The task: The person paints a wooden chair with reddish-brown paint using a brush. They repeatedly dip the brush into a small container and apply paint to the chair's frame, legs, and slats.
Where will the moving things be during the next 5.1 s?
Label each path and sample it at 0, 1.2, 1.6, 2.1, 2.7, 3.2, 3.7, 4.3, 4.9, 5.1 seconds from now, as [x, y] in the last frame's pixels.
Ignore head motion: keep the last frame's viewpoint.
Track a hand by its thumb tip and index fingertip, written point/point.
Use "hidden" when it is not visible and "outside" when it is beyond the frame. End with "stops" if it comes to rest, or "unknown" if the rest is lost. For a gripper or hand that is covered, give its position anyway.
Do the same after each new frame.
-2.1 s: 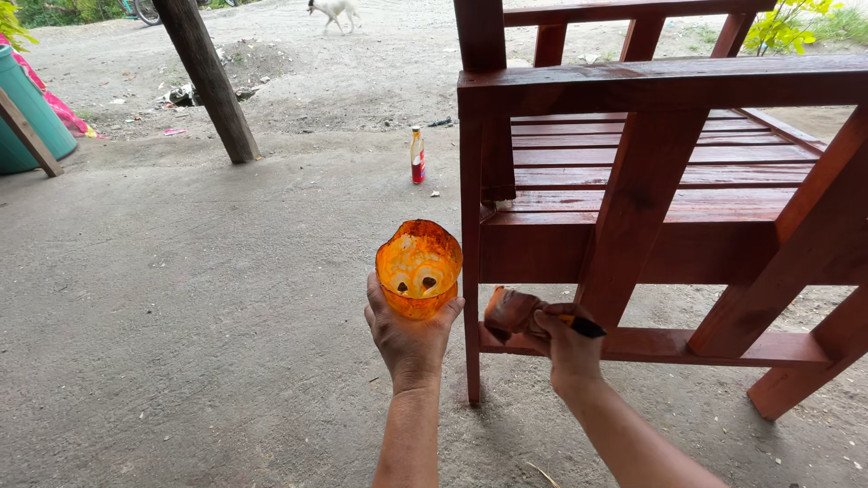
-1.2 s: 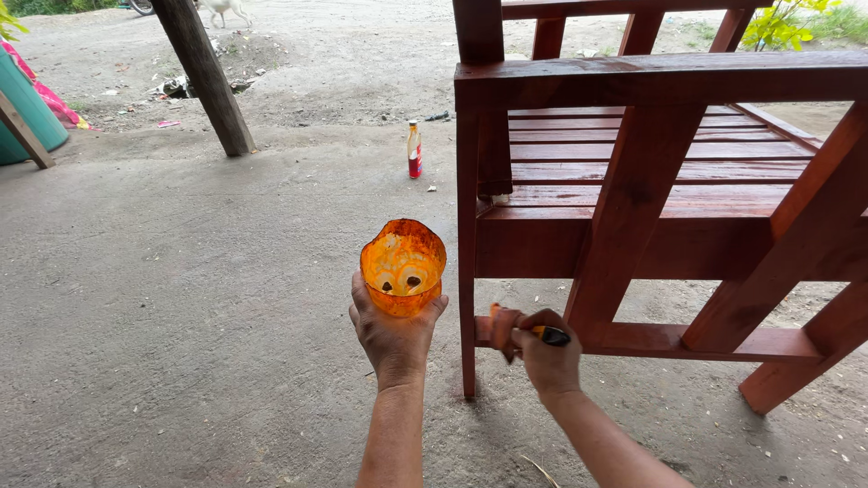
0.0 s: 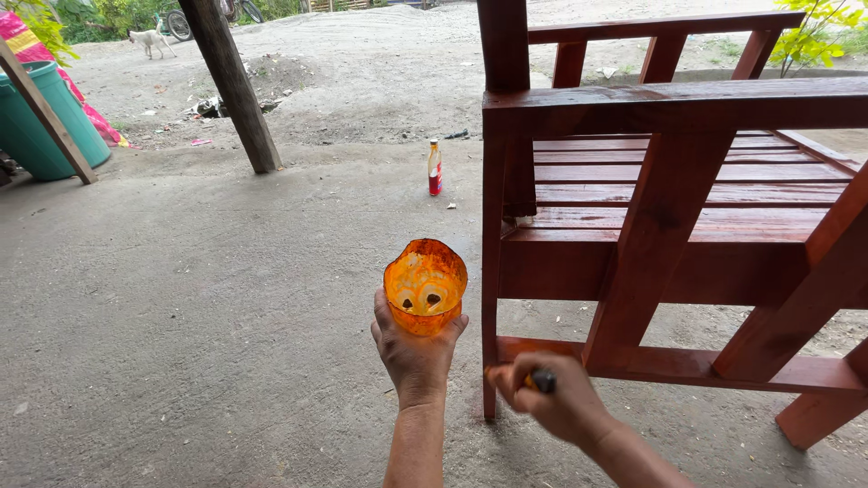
orange plastic paint container: [425, 286] [433, 285] [419, 284] [455, 288] [483, 324] [488, 324] [482, 314] [464, 305] [447, 303] [443, 302]
paintbrush with yellow and black handle: [523, 380] [530, 277] [602, 227] [558, 264] [576, 278] [517, 341] [576, 300] [558, 216] [544, 231] [548, 238]
left hand: [469, 318]/[376, 289] [477, 311]/[390, 292] [466, 311]/[377, 288] [498, 323]/[411, 285] [517, 346]/[441, 291] [526, 348]/[457, 299] [511, 344]/[437, 281] [494, 342]/[411, 283] [478, 341]/[394, 289] [474, 336]/[390, 288]
right hand: [508, 391]/[517, 400] [528, 292]/[528, 298] [574, 234]/[584, 243] [538, 273]/[546, 275] [574, 297]/[579, 279] [516, 365]/[513, 370] [582, 308]/[591, 297] [579, 211]/[572, 214] [523, 244]/[525, 243] [525, 255]/[527, 256]

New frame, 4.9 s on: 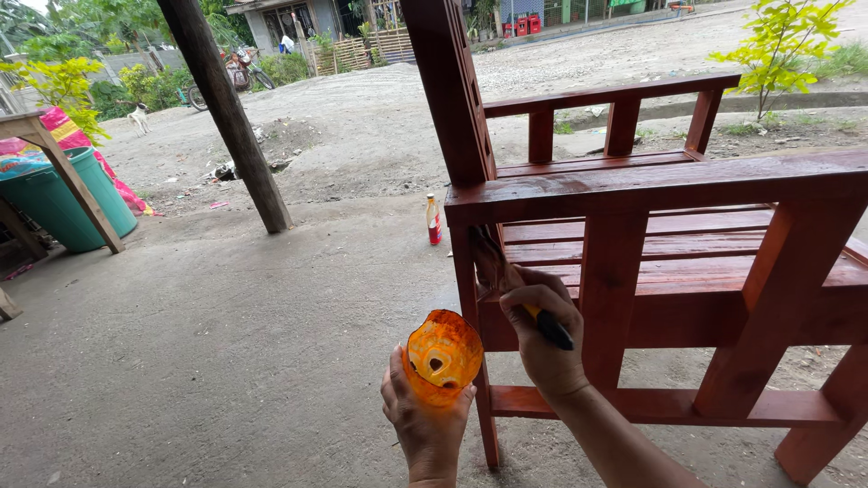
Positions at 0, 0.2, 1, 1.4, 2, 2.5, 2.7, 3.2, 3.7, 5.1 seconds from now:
orange plastic paint container: [442, 357] [438, 356] [442, 352] [442, 352] [445, 352] [447, 349] [456, 356] [470, 381] [471, 385] [436, 363]
paintbrush with yellow and black handle: [519, 289] [520, 297] [534, 265] [531, 319] [533, 340] [537, 372] [549, 323] [512, 396] [507, 413] [543, 360]
left hand: [474, 391]/[393, 346] [470, 386]/[389, 346] [476, 384]/[393, 341] [477, 386]/[396, 344] [481, 386]/[399, 341] [482, 386]/[401, 340] [488, 383]/[408, 342] [508, 397]/[437, 349] [511, 402]/[444, 351] [467, 390]/[390, 354]
right hand: [502, 301]/[504, 300] [503, 313]/[503, 314] [522, 274]/[526, 269] [518, 329]/[522, 332] [518, 343]/[522, 346] [524, 376]/[528, 376] [534, 329]/[540, 328] [513, 423]/[515, 416] [501, 423]/[509, 428] [530, 367]/[538, 367]

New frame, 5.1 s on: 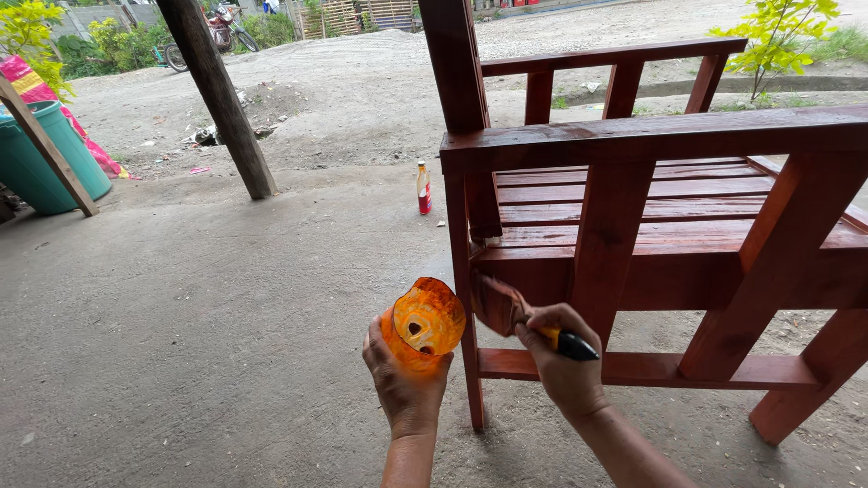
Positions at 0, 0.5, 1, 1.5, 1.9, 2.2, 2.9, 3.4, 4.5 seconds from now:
paintbrush with yellow and black handle: [533, 323] [528, 300] [538, 355] [537, 344] [530, 343] [532, 337] [529, 308] [524, 386] [547, 249]
right hand: [519, 329]/[528, 330] [513, 302]/[522, 305] [521, 360]/[528, 361] [527, 352]/[535, 351] [516, 344]/[521, 346] [522, 337]/[527, 339] [522, 318]/[529, 319] [517, 391]/[523, 391] [534, 241]/[547, 237]

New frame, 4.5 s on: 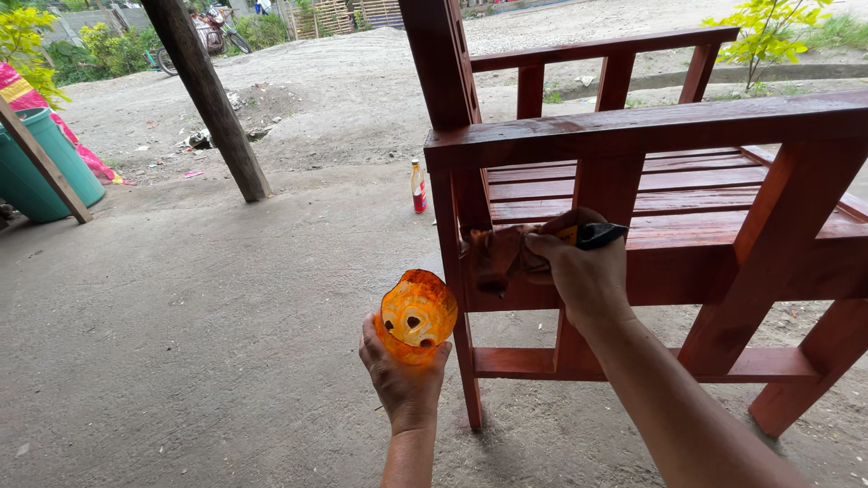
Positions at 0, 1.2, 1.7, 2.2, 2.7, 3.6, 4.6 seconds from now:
orange plastic paint container: [416, 316] [416, 328] [416, 324] [413, 320] [405, 330] [415, 313] [748, 346]
paintbrush with yellow and black handle: [540, 245] [519, 358] [516, 306] [564, 242] [524, 259] [486, 214] outside
left hand: [450, 345]/[368, 314] [450, 359]/[368, 324] [451, 351]/[367, 324] [451, 344]/[362, 326] [444, 355]/[356, 334] [461, 336]/[371, 319] [789, 387]/[679, 299]
right hand: [527, 237]/[540, 233] [510, 358]/[516, 355] [505, 298]/[509, 295] [577, 232]/[582, 232] [527, 261]/[535, 257] [472, 241]/[476, 235] outside

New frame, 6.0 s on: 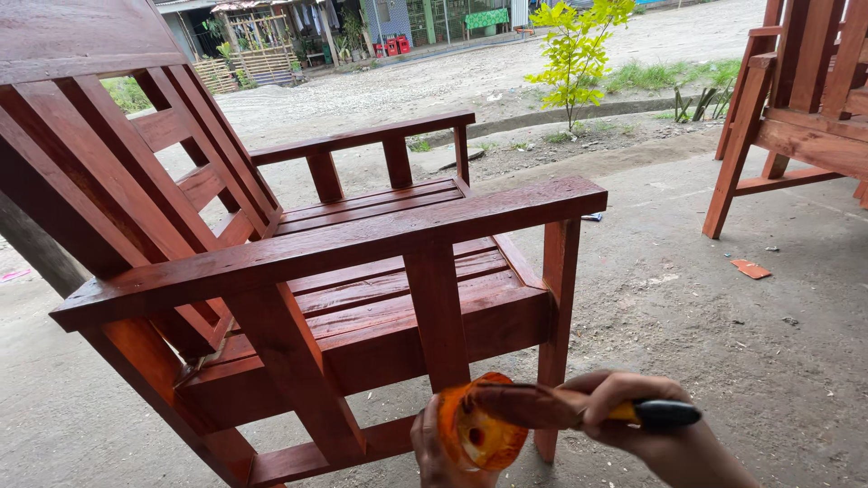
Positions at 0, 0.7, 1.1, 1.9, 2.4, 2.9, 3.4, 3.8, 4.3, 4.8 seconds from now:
orange plastic paint container: [481, 426] [411, 428] [430, 421] [429, 400] [415, 407] [419, 404] stops
paintbrush with yellow and black handle: [580, 409] [523, 400] [522, 292] [539, 294] [538, 393] [541, 384] [546, 327] [539, 406] [528, 418] [527, 408]
left hand: [505, 442]/[434, 392] [408, 415]/[358, 394] [408, 401]/[377, 387] [467, 423]/[382, 385] [452, 429]/[368, 396] [455, 425]/[375, 395] [458, 425]/[375, 395] [466, 430]/[384, 399] stops
right hand: [589, 421]/[594, 422] [517, 405]/[525, 403] [515, 313]/[523, 312] [537, 309]/[546, 307] [542, 398]/[548, 396] [544, 392]/[552, 389] [549, 336]/[557, 333] [539, 410]/[546, 404] [523, 424]/[528, 417] [519, 408]/[528, 402]

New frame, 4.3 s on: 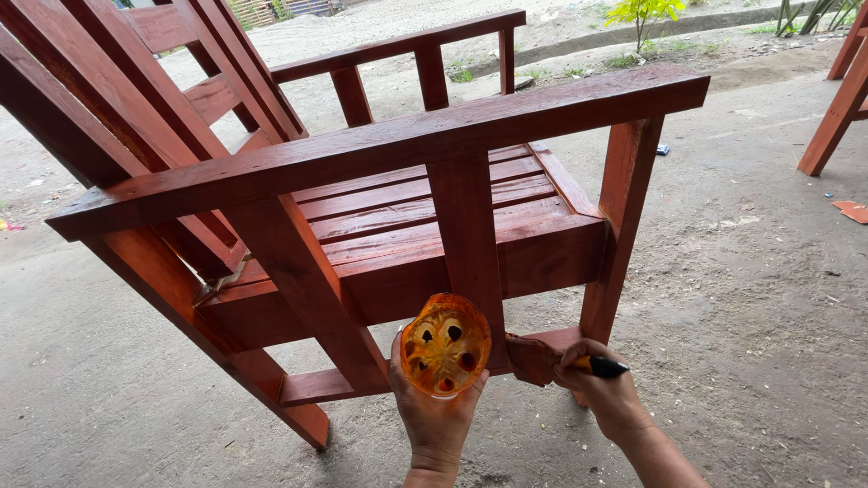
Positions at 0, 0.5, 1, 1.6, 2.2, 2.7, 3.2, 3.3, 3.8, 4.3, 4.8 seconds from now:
orange plastic paint container: [445, 346] [449, 344] [440, 347] [451, 346] [439, 345] [435, 347] [433, 352] [435, 354] [445, 358] [463, 394] [484, 404]
paintbrush with yellow and black handle: [564, 362] [565, 352] [565, 346] [566, 356] [564, 362] [567, 341] [595, 341] [572, 352] [571, 341] [581, 326] [514, 438]
left hand: [487, 372]/[406, 334] [492, 370]/[409, 333] [483, 370]/[401, 336] [494, 371]/[411, 334] [484, 368]/[405, 333] [481, 369]/[404, 336] [478, 374]/[402, 341] [479, 376]/[404, 342] [485, 382]/[402, 346] [483, 416]/[408, 366] [518, 437]/[446, 369]
right hand: [559, 367]/[564, 361] [556, 351]/[566, 346] [559, 336]/[569, 333] [555, 351]/[566, 335] [550, 358]/[555, 352] [551, 338]/[555, 332] [580, 340]/[584, 331] [570, 342]/[573, 334] [560, 334]/[565, 327] [574, 344]/[566, 334] [499, 455]/[495, 457]

